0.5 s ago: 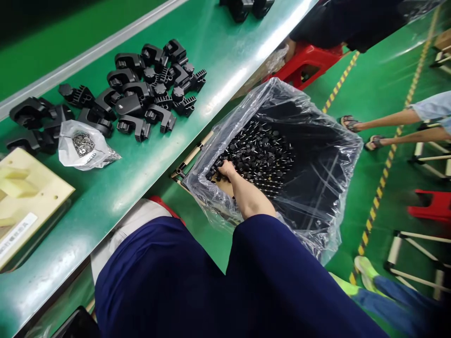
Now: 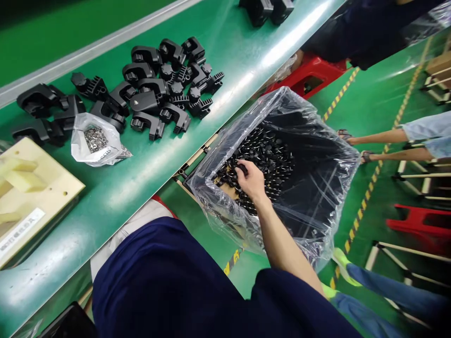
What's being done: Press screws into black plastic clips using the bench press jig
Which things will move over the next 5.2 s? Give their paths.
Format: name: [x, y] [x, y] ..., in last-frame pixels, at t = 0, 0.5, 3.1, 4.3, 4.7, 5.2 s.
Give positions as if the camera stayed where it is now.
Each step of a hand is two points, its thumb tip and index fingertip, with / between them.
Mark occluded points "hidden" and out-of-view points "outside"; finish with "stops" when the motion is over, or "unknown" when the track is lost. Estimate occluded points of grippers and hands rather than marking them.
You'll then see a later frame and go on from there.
black star knob with threaded stud: [242, 169] [83, 260] hidden [90, 238] stops
right hand: [233, 168]/[231, 162] [92, 252]/[57, 263] unknown

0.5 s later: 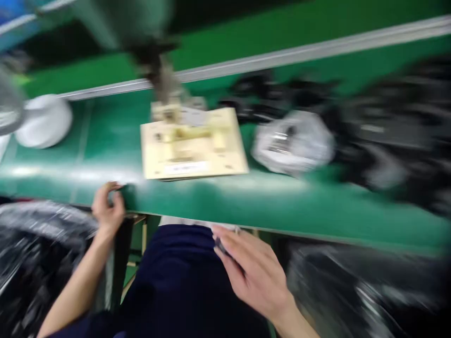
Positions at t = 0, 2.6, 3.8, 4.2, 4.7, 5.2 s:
black plastic clip body: hidden [103, 247] [163, 282] [164, 282] [158, 273] [192, 293]
black star knob with threaded stud: [221, 246] hidden [204, 218] [204, 217] [204, 215] [199, 217]
left hand: [115, 193]/[118, 188] [91, 224]/[108, 200] [162, 295]/[172, 255] [165, 293]/[175, 255] [163, 280]/[169, 246] [190, 297]/[215, 246]

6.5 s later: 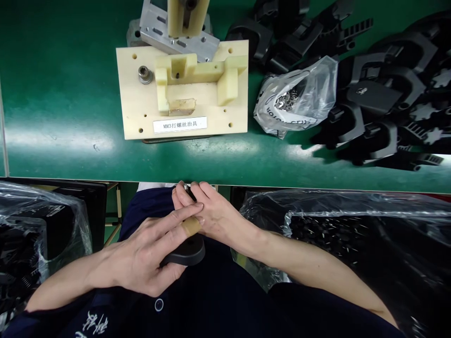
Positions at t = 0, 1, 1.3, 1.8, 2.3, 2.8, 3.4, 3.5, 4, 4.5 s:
black plastic clip body: [185, 252] [163, 262] [133, 222] [144, 220] [154, 217] [177, 206] [200, 87] [201, 77] [194, 86] [194, 86]
black star knob with threaded stud: [189, 192] [184, 198] [183, 201] [164, 220] [162, 219] [186, 212] [182, 95] [183, 86] [178, 93] [178, 93]
left hand: [179, 252]/[205, 214] [164, 263]/[185, 229] [133, 215]/[134, 187] [142, 214]/[136, 177] [155, 222]/[143, 178] [190, 224]/[164, 170] [158, 145]/[150, 101] [152, 140]/[147, 103] [131, 150]/[122, 124] [124, 153]/[108, 131]
right hand: [183, 202]/[175, 188] [177, 214]/[168, 200] [181, 206]/[173, 200] [170, 222]/[158, 203] [165, 220]/[166, 198] [194, 216]/[182, 180] [192, 99]/[203, 52] [189, 93]/[199, 49] [273, 94]/[297, 48] [325, 83]/[314, 82]

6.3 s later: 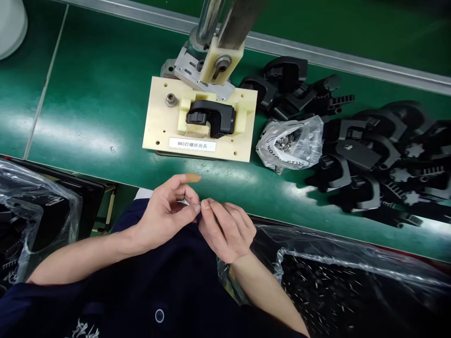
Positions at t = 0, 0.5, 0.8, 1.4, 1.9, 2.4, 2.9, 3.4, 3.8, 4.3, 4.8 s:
small metal fastener: [199, 204] [194, 205] [190, 210] [212, 99] [209, 86] [208, 85] [211, 84] [212, 83] [210, 81] stops
left hand: [203, 205]/[201, 180] [192, 203]/[202, 178] [184, 208]/[209, 206] [172, 121]/[180, 103] [199, 83]/[202, 48] [212, 82]/[208, 5] [216, 87]/outside [219, 87]/outside [214, 87]/outside [215, 84]/outside [219, 89]/outside
right hand: [206, 205]/[196, 207] [197, 205]/[195, 206] [191, 208]/[189, 215] [214, 100]/[207, 107] [209, 80]/[203, 92] [211, 80]/[203, 90] [213, 76]/[207, 94] [214, 76]/[224, 94] [216, 74]/[212, 93] [215, 73]/[210, 93] [213, 74]/[208, 95]

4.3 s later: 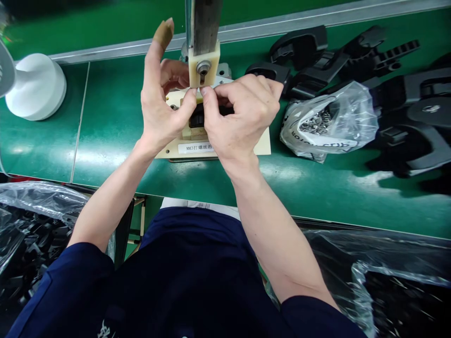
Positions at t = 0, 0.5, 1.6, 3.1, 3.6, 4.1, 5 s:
black plastic clip body: [206, 113] [206, 113] [206, 113] [206, 113] [206, 113] [206, 113] [201, 190]
left hand: [202, 92]/[167, 16] [207, 94]/[169, 13] [199, 82]/[182, 25] [162, 120]/[151, 79] [137, 164]/[135, 148] [140, 166]/[143, 156] [164, 175]/[174, 154]

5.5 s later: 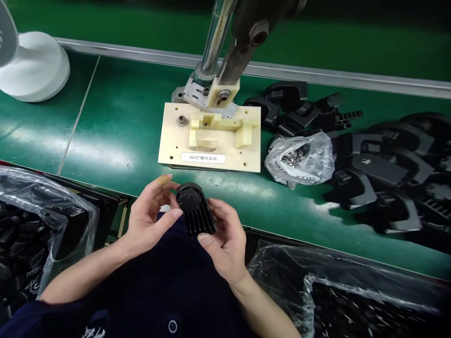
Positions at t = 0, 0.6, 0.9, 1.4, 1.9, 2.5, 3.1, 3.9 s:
black plastic clip body: [195, 207] [191, 210] [192, 209] [199, 200] [213, 195] [216, 196] [194, 209] [200, 200]
left hand: [180, 208]/[171, 173] [184, 213]/[167, 175] [164, 192]/[164, 170] [170, 207]/[170, 178] [173, 216]/[172, 182] [179, 222]/[179, 180] [181, 206]/[176, 169] [191, 242]/[198, 233]
right hand: [199, 230]/[207, 197] [182, 224]/[208, 210] [187, 228]/[211, 203] [202, 216]/[217, 195] [208, 216]/[236, 194] [214, 215]/[248, 196] [199, 227]/[201, 223] [206, 224]/[194, 199]

